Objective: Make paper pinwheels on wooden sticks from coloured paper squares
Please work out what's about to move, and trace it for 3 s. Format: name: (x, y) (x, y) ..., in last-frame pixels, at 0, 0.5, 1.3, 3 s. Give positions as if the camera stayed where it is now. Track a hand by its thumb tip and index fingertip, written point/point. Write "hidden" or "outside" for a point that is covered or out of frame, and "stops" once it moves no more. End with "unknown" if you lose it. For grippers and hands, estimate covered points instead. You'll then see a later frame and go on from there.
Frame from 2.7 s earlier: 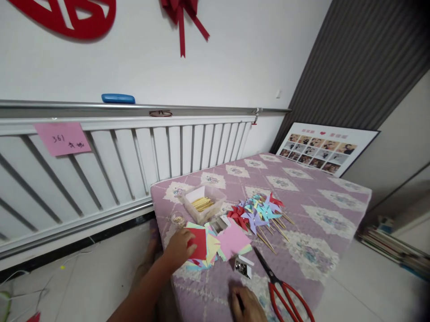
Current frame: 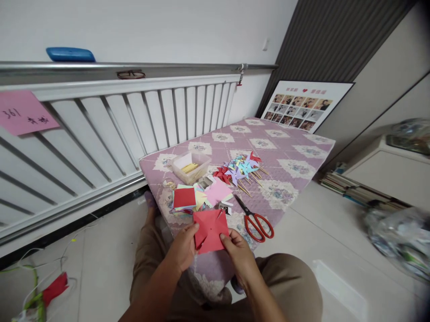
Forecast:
red-handled scissors: (252, 217) (252, 217) (252, 217) (229, 239)
right hand: (220, 233)/(218, 234) (236, 236)/(236, 233) (236, 239)/(234, 228) (213, 237)/(219, 227)

